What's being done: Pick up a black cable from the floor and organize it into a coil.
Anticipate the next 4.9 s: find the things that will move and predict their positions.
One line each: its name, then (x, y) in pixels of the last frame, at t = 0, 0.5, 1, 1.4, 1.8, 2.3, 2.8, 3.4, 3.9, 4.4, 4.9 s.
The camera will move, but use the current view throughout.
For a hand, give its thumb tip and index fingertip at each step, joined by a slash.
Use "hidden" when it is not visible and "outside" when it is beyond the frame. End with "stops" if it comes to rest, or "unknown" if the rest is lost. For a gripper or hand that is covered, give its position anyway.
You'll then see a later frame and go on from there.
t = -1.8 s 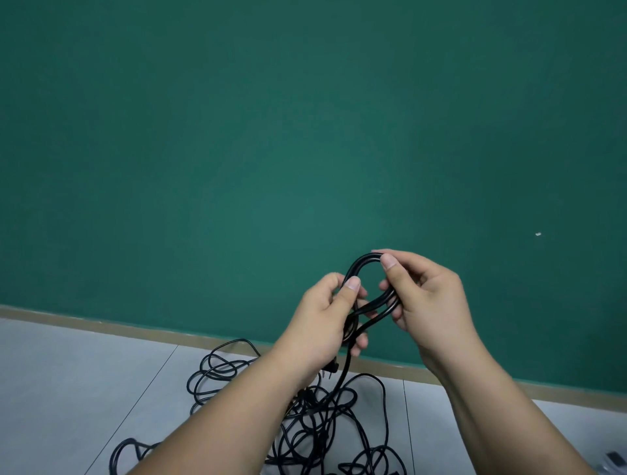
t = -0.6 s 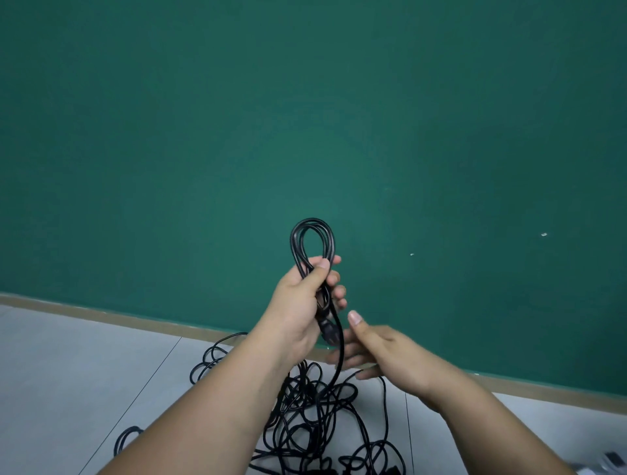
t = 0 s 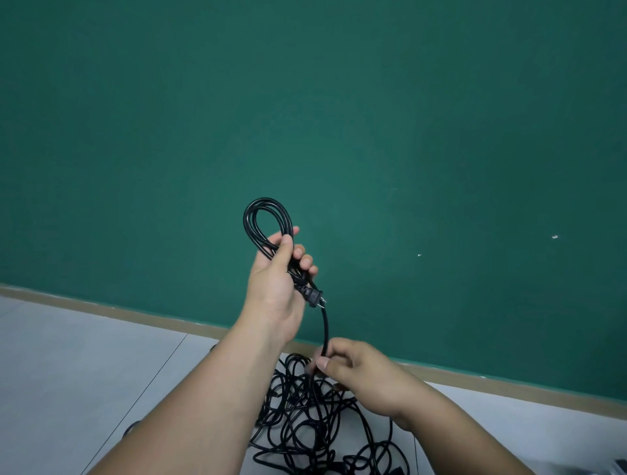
black power cable: (282, 250) (290, 251) (378, 300) (357, 287) (367, 283) (378, 288) (374, 283) (376, 304) (389, 312) (366, 304) (277, 249)
left hand: (289, 239)/(294, 232) (297, 250)/(300, 249) (400, 304)/(388, 328) (358, 277)/(367, 287) (356, 274)/(371, 284) (370, 273)/(382, 293) (365, 271)/(380, 285) (382, 290)/(390, 307) (396, 294)/(399, 318) (387, 305)/(396, 308) (286, 249)/(293, 246)
right hand: (316, 358)/(317, 369) (384, 305)/(378, 308) (398, 280)/(401, 272) (387, 298)/(388, 293) (409, 268)/(410, 267) (404, 268)/(409, 268) (404, 271)/(401, 265) (404, 273)/(398, 268) (404, 268)/(401, 274) (404, 274)/(384, 283) (351, 317)/(344, 323)

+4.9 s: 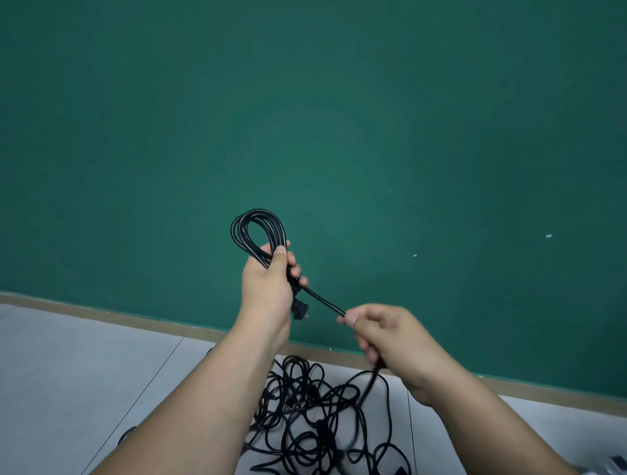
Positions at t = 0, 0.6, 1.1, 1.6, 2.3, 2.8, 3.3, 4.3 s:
black power cable: (272, 251) (306, 255) (382, 311) (377, 301) (373, 295) (362, 304) (384, 332) (313, 273)
left hand: (281, 251)/(289, 247) (317, 252)/(309, 277) (394, 330)/(386, 333) (379, 315)/(379, 324) (376, 311)/(392, 308) (378, 309)/(388, 306) (396, 343)/(388, 350) (328, 275)/(321, 285)
right hand: (347, 318)/(340, 325) (369, 300)/(364, 295) (387, 289)/(403, 280) (405, 277)/(406, 280) (401, 283)/(390, 272) (388, 280)/(381, 275) (379, 285)/(379, 300) (361, 318)/(358, 319)

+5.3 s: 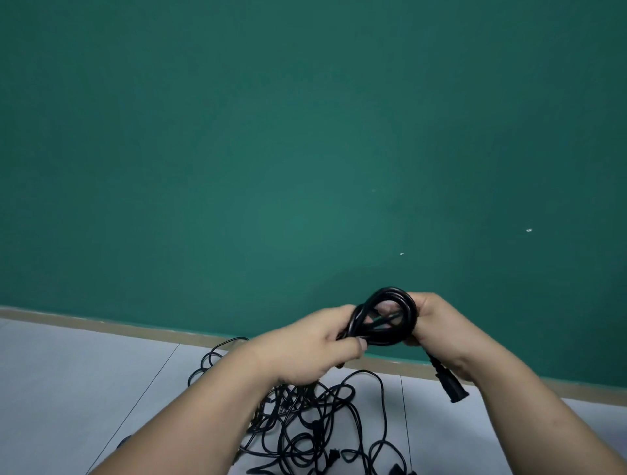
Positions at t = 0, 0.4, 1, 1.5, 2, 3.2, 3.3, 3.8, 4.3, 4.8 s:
black power cable: (377, 321) (323, 291) (369, 362) (358, 295) (335, 272) (360, 274) (363, 277) (360, 275) (349, 273) (336, 287)
left hand: (364, 342)/(371, 339) (318, 300)/(312, 301) (362, 372)/(353, 352) (354, 310)/(352, 288) (323, 268)/(335, 279) (353, 279)/(359, 283) (354, 283)/(360, 285) (355, 282)/(358, 283) (349, 278)/(343, 264) (326, 272)/(341, 281)
right hand: (379, 313)/(374, 321) (355, 344)/(341, 342) (364, 338)/(376, 329) (367, 310)/(362, 325) (356, 305)/(365, 294) (372, 287)/(371, 272) (373, 297)/(369, 283) (383, 289)/(364, 274) (366, 279)/(366, 287) (342, 320)/(345, 297)

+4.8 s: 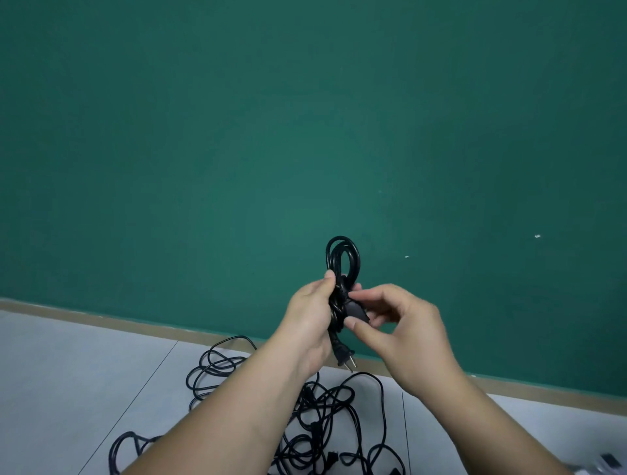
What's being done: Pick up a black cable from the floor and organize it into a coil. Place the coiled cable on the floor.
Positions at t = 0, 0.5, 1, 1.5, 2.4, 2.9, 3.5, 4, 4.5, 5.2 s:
black power cable: (342, 289) (349, 284) (398, 320) (428, 338) outside outside outside outside outside outside
left hand: (332, 273)/(347, 283) (362, 284)/(355, 285) (415, 330)/(393, 328) (429, 346)/(411, 355) outside outside outside outside outside outside
right hand: (349, 322)/(352, 300) (388, 307)/(373, 287) (410, 274)/(398, 291) (426, 293)/(416, 298) outside outside outside outside outside outside

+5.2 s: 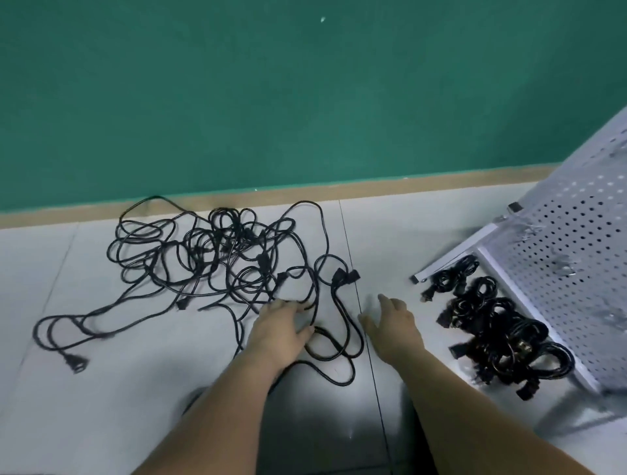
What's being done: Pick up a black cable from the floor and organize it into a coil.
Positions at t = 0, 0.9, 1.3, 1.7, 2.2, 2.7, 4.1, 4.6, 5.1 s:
black power cable: (338, 348) (326, 332) (348, 308) outside hidden outside outside outside outside
left hand: (311, 323)/(301, 304) (291, 332)/(284, 315) (293, 275)/(287, 246) (263, 64)/(265, 81) outside outside outside/(257, 20) outside outside
right hand: (362, 313)/(382, 295) (352, 283)/(350, 292) (339, 227)/(332, 237) (296, 23)/(297, 39) outside outside outside outside (254, 71)/(234, 85)

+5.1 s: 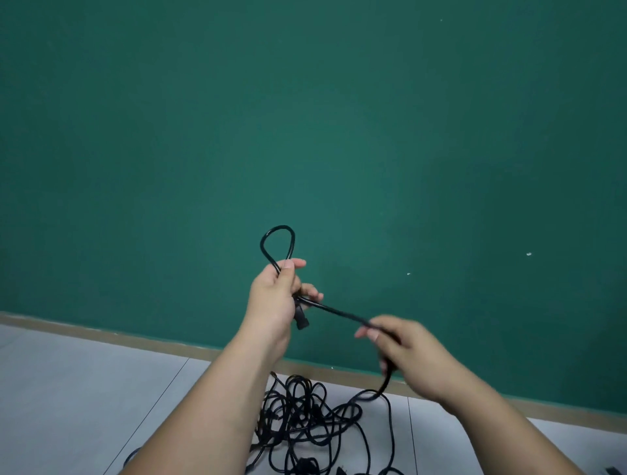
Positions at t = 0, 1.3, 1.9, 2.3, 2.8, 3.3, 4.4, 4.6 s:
black power cable: (292, 284) (364, 279) (390, 311) (391, 318) (388, 344) (393, 343) (333, 291) (368, 300)
left hand: (291, 264)/(304, 267) (350, 287)/(370, 301) (381, 317)/(388, 332) (376, 299)/(389, 316) (378, 329)/(385, 353) (404, 332)/(414, 356) (328, 290)/(339, 303) (364, 285)/(377, 318)
right hand: (369, 332)/(358, 339) (401, 294)/(390, 289) (403, 287)/(395, 295) (408, 286)/(409, 307) (395, 300)/(407, 313) (409, 278)/(401, 293) (385, 289)/(379, 285) (390, 288)/(390, 278)

